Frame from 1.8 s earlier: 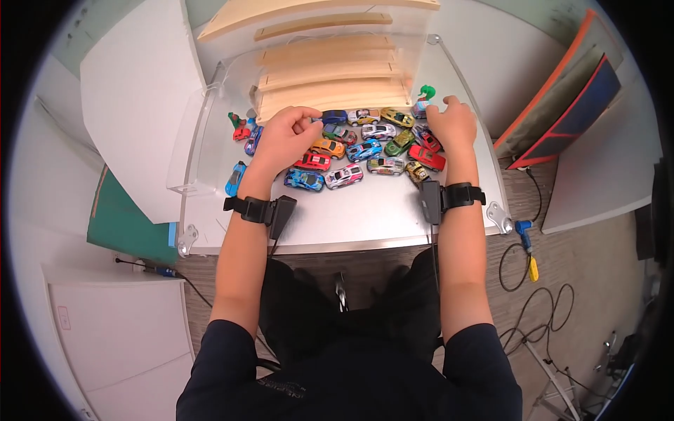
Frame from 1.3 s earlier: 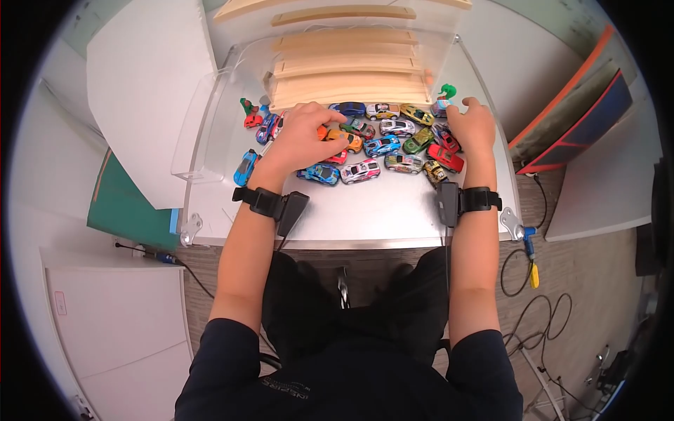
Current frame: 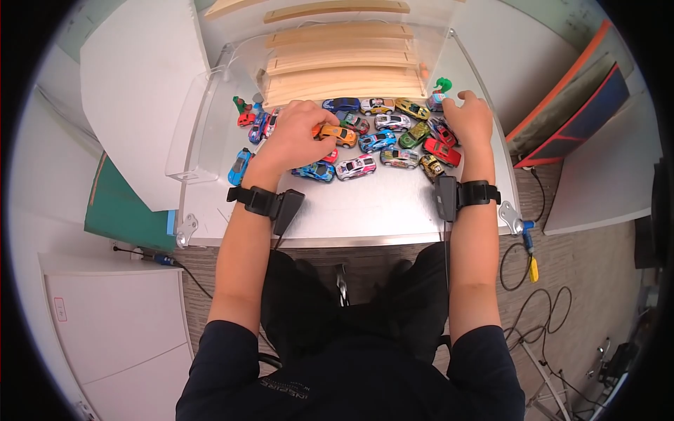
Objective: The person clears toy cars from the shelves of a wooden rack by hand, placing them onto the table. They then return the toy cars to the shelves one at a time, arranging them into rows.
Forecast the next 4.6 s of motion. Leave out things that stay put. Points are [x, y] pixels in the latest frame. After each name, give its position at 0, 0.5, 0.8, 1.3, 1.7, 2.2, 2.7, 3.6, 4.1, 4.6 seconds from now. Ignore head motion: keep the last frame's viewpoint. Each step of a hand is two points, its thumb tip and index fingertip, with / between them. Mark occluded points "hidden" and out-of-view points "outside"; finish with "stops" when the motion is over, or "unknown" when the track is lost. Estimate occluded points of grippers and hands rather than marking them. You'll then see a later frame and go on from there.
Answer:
left hand: [330, 140]/[332, 125] [327, 139]/[336, 125] [317, 140]/[336, 127] [320, 136]/[337, 124] [325, 137]/[341, 127] [322, 138]/[339, 132] [340, 147]/[339, 126] [345, 151]/[340, 126] stops

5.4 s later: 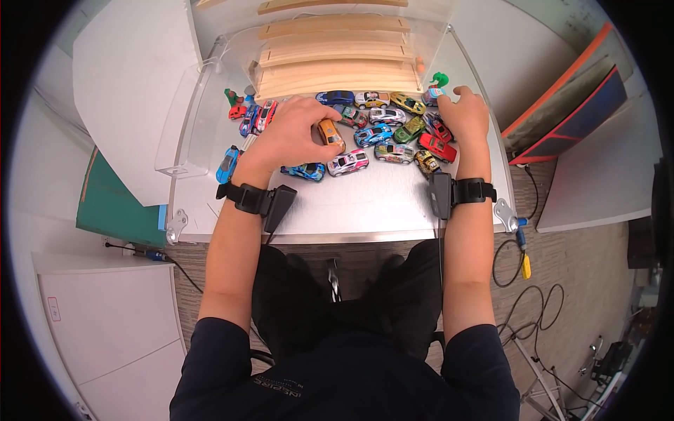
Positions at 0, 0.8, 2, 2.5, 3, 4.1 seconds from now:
yellow-orange toy car: [330, 134] [329, 132] [326, 133] [326, 134] [323, 129] [288, 80]
left hand: [334, 149]/[335, 121] [331, 150]/[337, 118] [328, 152]/[334, 120] [328, 152]/[334, 119] [324, 148]/[331, 115] [291, 88]/[288, 74]

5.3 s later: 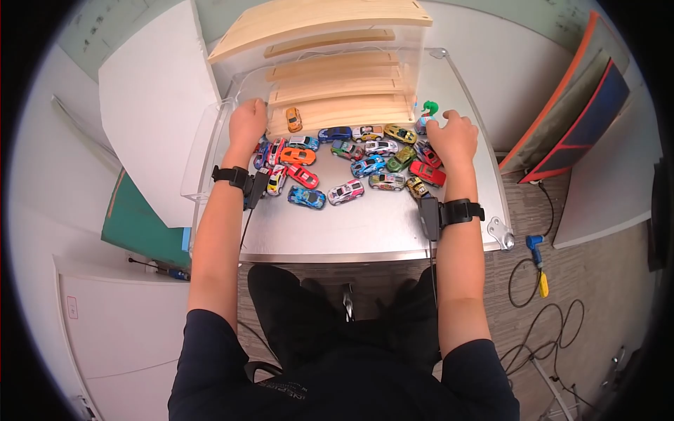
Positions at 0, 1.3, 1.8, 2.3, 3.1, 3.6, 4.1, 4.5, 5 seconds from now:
left hand: [259, 99]/[261, 106] [302, 118]/[280, 123] [294, 115]/[276, 117] [264, 96]/[262, 108] [262, 117]/[264, 121] [265, 119]/[264, 123] [262, 119]/[262, 122] [262, 120]/[262, 125] [267, 120]/[266, 126]

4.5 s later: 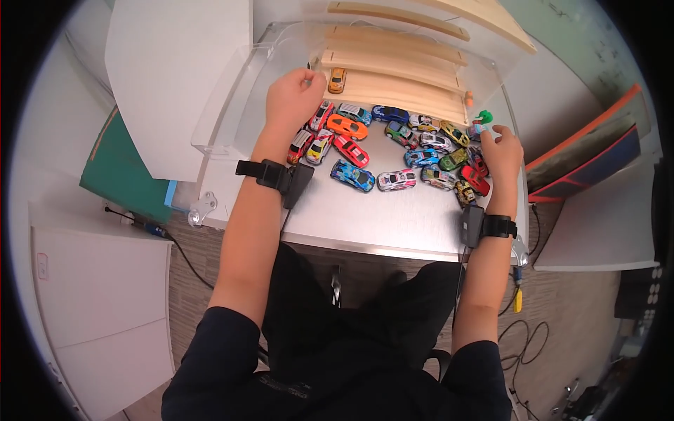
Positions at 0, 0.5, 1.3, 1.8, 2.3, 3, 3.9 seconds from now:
white and gold toy car: [424, 123] [424, 123] [424, 123] [422, 119] [422, 114] [364, 93] [357, 82]
left hand: [322, 76]/[315, 82] [327, 78]/[320, 84] [323, 77]/[316, 83] [326, 79]/[320, 85] [335, 89]/[329, 94] [331, 88]/[326, 92] unknown
right hand: [486, 132]/[497, 128] [486, 132]/[495, 128] [501, 123]/[503, 117] [422, 124]/[428, 115] [418, 124]/[426, 111] [373, 95]/[367, 82] [352, 93]/[364, 87]

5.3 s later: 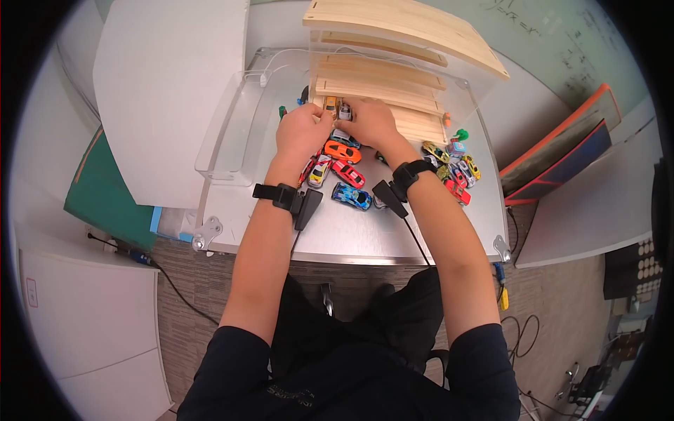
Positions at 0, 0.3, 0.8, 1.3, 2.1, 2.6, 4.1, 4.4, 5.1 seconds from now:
white and gold toy car: [345, 109] [354, 110] [378, 117] [406, 118] [427, 121] stops
left hand: [326, 115]/[319, 119] [327, 116]/[321, 119] [327, 116]/[320, 119] [329, 116]/[322, 119] [329, 116]/[321, 119] [328, 115]/[320, 118] [344, 102]/[340, 106] [336, 106]/[331, 109] [325, 109]/[322, 108]
right hand: [339, 123]/[345, 104] [348, 123]/[356, 105] [390, 126]/[396, 123] [402, 124]/[417, 129] [421, 126]/[435, 132] [440, 111]/[442, 118] [473, 135]/[464, 138] [470, 135]/[462, 140] [471, 152]/[469, 156]

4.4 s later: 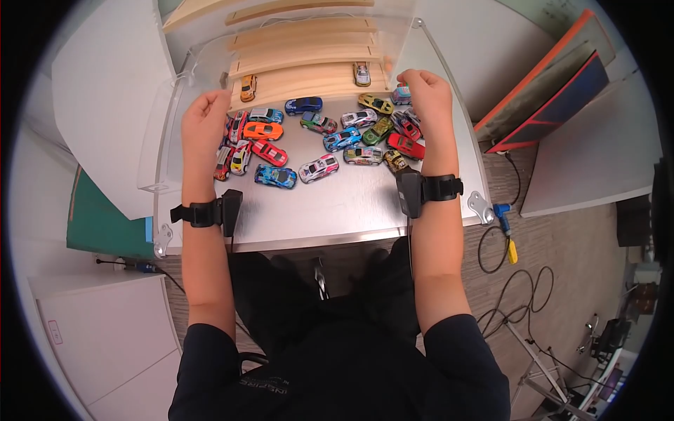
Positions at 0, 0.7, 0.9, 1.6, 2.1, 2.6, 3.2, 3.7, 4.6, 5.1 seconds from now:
plain red toy car: [406, 146] [406, 146] [406, 146] [410, 119] [269, 100] [227, 95] [209, 96] stops
silver and light blue toy car: [266, 116] [266, 116] [266, 116] [266, 116] [266, 116] [266, 116] [266, 116] [266, 116] [264, 113] [260, 99]
left hand: [227, 90]/[230, 93] [224, 96]/[224, 95] [224, 96]/[225, 95] [228, 97]/[230, 95] [245, 112]/[250, 91] [225, 96]/[230, 92] [209, 93]/[204, 91] stops
right hand: [407, 74]/[401, 82] [408, 95]/[411, 100] [413, 137]/[419, 130] [410, 136]/[421, 126] [262, 110]/[274, 102] [250, 85]/[258, 77] [269, 113]/[272, 110] [281, 106]/[285, 103] [267, 117]/[278, 110] [259, 105]/[279, 103]

